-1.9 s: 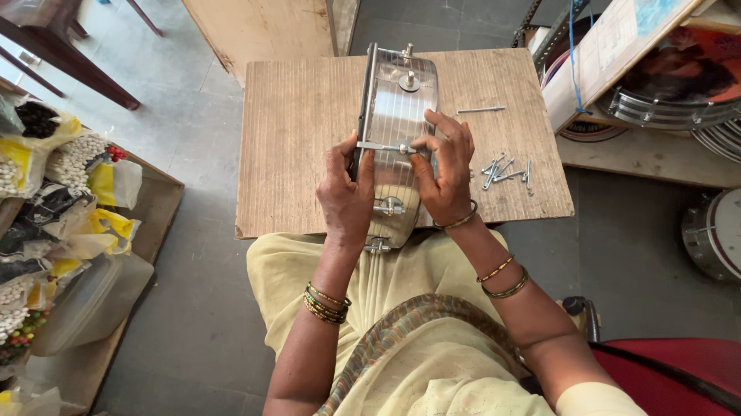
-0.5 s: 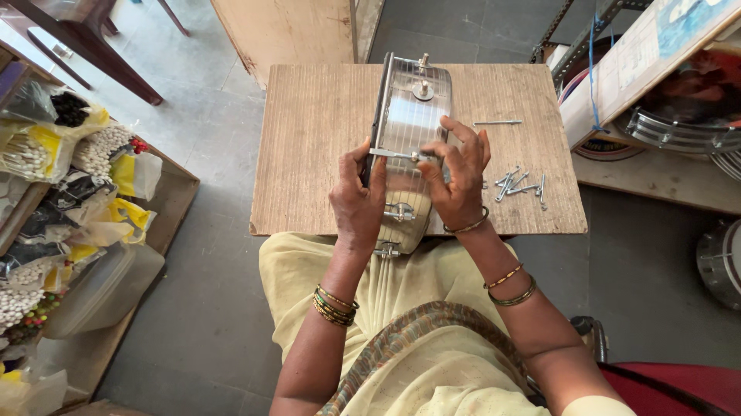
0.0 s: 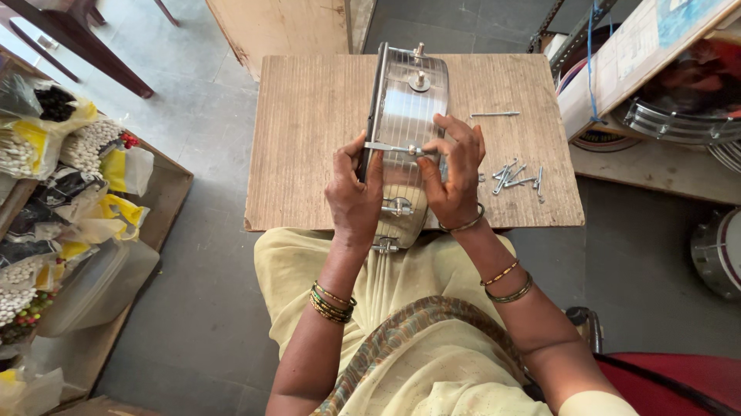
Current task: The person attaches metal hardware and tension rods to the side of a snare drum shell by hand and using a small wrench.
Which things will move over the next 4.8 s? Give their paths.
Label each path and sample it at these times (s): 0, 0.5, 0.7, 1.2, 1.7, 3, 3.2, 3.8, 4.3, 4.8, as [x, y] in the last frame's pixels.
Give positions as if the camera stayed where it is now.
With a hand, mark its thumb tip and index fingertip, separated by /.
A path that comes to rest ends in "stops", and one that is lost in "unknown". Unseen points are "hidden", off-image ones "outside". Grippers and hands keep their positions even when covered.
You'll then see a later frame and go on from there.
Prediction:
right hand: [419, 157]/[427, 146] [421, 154]/[424, 146] [419, 160]/[429, 146] [417, 158]/[422, 147] [415, 159]/[424, 146] [412, 161]/[419, 150] [408, 158]/[413, 149] stops

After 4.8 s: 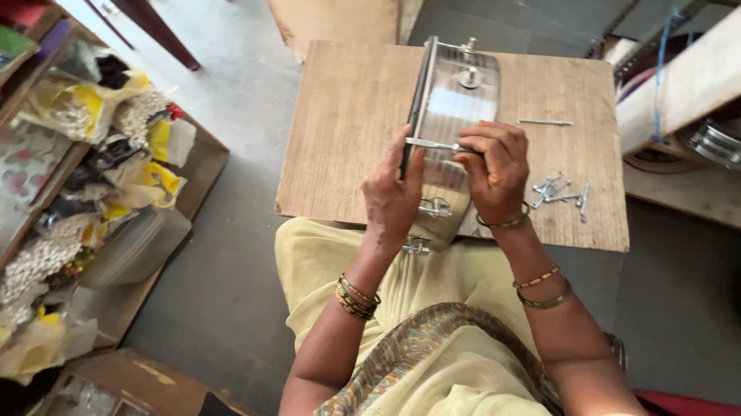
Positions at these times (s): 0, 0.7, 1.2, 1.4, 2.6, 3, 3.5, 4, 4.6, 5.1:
steel drum shell: [452, 143] [449, 142] [442, 144] [440, 142] [434, 138] [433, 143] [425, 144] [430, 145] [448, 145] [449, 148]
hooked metal tension rod: [433, 144] [430, 144] [425, 144] [425, 141] [420, 135] [421, 135] [427, 144] [425, 148] [442, 159] [442, 161]
left hand: [420, 150]/[406, 126] [418, 152]/[405, 125] [413, 150]/[399, 125] [410, 147]/[396, 123] [406, 141]/[393, 117] [399, 141]/[386, 116] [411, 96]/[392, 62] [402, 101]/[399, 61] [422, 111]/[418, 69] [424, 114]/[423, 71]
right hand: [451, 151]/[463, 144] [452, 152]/[462, 142] [444, 163]/[457, 148] [429, 212]/[446, 196] [429, 205]/[436, 196] [432, 203]/[439, 194] [437, 211]/[440, 200] [437, 215]/[440, 207] [449, 166]/[459, 150] [451, 167]/[461, 155]

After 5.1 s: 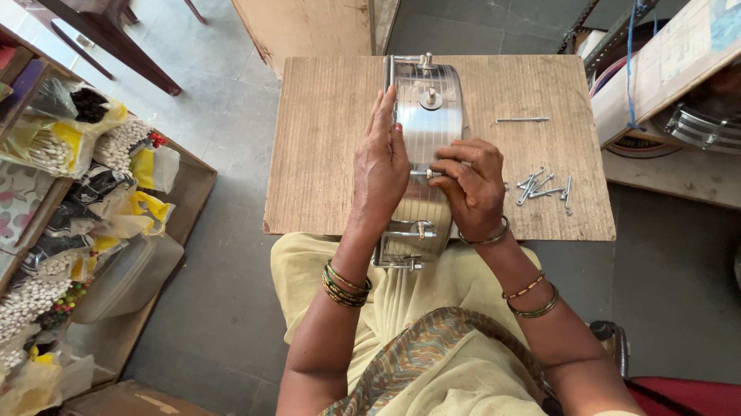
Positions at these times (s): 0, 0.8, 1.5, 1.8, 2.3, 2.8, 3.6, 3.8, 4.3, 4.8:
steel drum shell: [423, 159] [417, 161] [405, 173] [403, 155] [420, 149] [421, 151] [419, 150] [418, 157] [416, 159] [412, 164]
hooked metal tension rod: [417, 173] [410, 185] [391, 237] [390, 226] [406, 231] [404, 233] [404, 223] stops
hooked metal tension rod: [545, 192] [545, 192] [545, 192] [545, 192] [545, 192] [545, 192] [545, 190] [554, 158] [477, 143] [438, 138]
left hand: [396, 128]/[389, 87] [386, 137]/[368, 94] [375, 146]/[359, 115] [373, 141]/[358, 111] [389, 145]/[374, 110] [383, 143]/[371, 116] [384, 140]/[373, 108] [390, 138]/[375, 105] [392, 136]/[374, 104] [398, 137]/[378, 103]
right hand: [426, 179]/[435, 166] [420, 188]/[431, 176] [413, 242]/[418, 230] [407, 231]/[414, 220] [469, 230]/[477, 218] [559, 212]/[565, 203] [556, 191]/[556, 187] [563, 168]/[564, 159] [492, 140]/[498, 128] [445, 127]/[444, 121]

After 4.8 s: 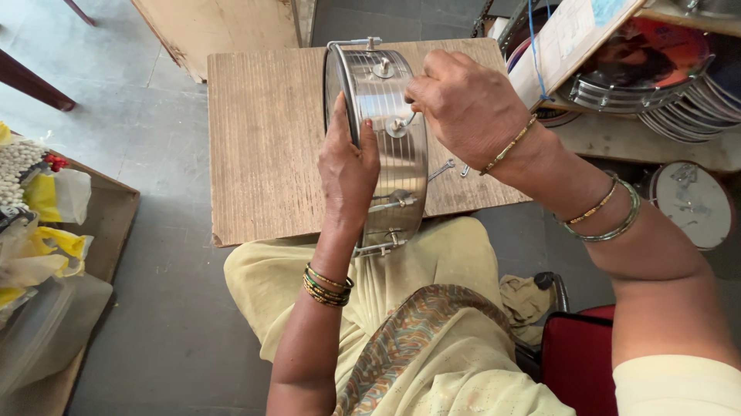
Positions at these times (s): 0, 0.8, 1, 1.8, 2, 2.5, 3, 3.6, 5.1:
steel drum shell: [383, 148] [390, 145] [392, 148] [404, 153] [404, 154] [394, 149] stops
hooked metal tension rod: [389, 206] [398, 209] [399, 211] [410, 211] [410, 211] [398, 206] [397, 206] [395, 209] [400, 206]
hooked metal tension rod: [412, 117] [433, 120] [414, 130] [396, 134] [397, 135] [380, 123] [378, 127] [373, 133] [382, 129]
left hand: [366, 122]/[341, 89] [377, 128]/[348, 94] [376, 132]/[348, 95] [385, 140]/[365, 109] [375, 136]/[366, 119] [370, 142]/[345, 129] [367, 145]/[337, 115] [363, 152]/[335, 128] [369, 148]/[350, 119]
right hand: [417, 104]/[416, 98] [442, 118]/[446, 105] [430, 131]/[439, 119] [418, 128]/[422, 121] [418, 130]/[426, 114] [410, 137]/[419, 122] [402, 134]/[409, 119] [400, 132]/[407, 123] [403, 142]/[412, 110]

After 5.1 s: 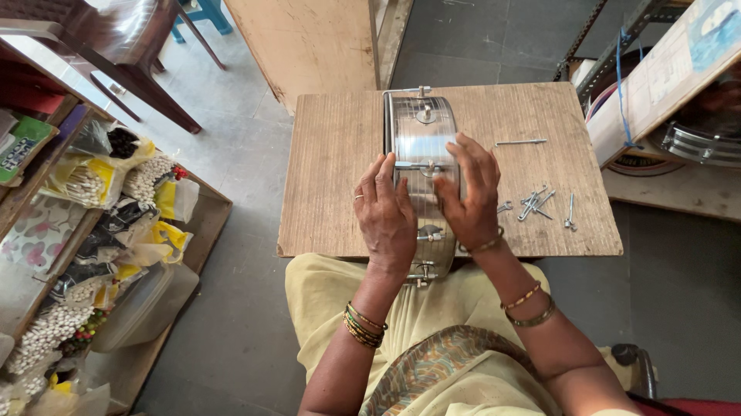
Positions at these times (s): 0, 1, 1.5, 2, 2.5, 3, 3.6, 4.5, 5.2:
right hand: [435, 179]/[447, 150] [419, 204]/[446, 153] [422, 192]/[443, 147] [420, 186]/[440, 143] [444, 167]/[449, 156] [443, 168]/[446, 158] [441, 164]/[443, 158] [434, 172]/[442, 162] [438, 165]/[439, 159]

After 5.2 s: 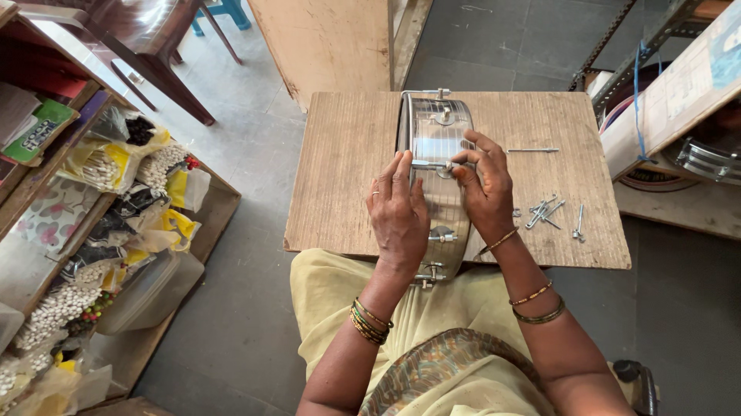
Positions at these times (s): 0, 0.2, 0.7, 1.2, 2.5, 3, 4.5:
steel drum shell: [439, 185] [439, 186] [438, 188] [438, 190] [436, 187] [440, 188] [454, 175]
hooked metal tension rod: [439, 237] [439, 237] [439, 240] [438, 240] [437, 238] [442, 242] [418, 260]
hooked metal tension rod: [434, 165] [434, 165] [433, 167] [432, 169] [426, 164] [434, 166] [424, 205]
left hand: [418, 182]/[406, 153] [418, 181]/[406, 153] [418, 183]/[404, 154] [416, 184]/[403, 156] [417, 183]/[395, 152] [423, 185]/[402, 153] [423, 157]/[417, 149]
right hand: [454, 164]/[455, 158] [454, 162]/[454, 158] [450, 169]/[455, 161] [447, 173]/[453, 162] [447, 170]/[452, 160] [454, 172]/[458, 163] [527, 241]/[531, 236]

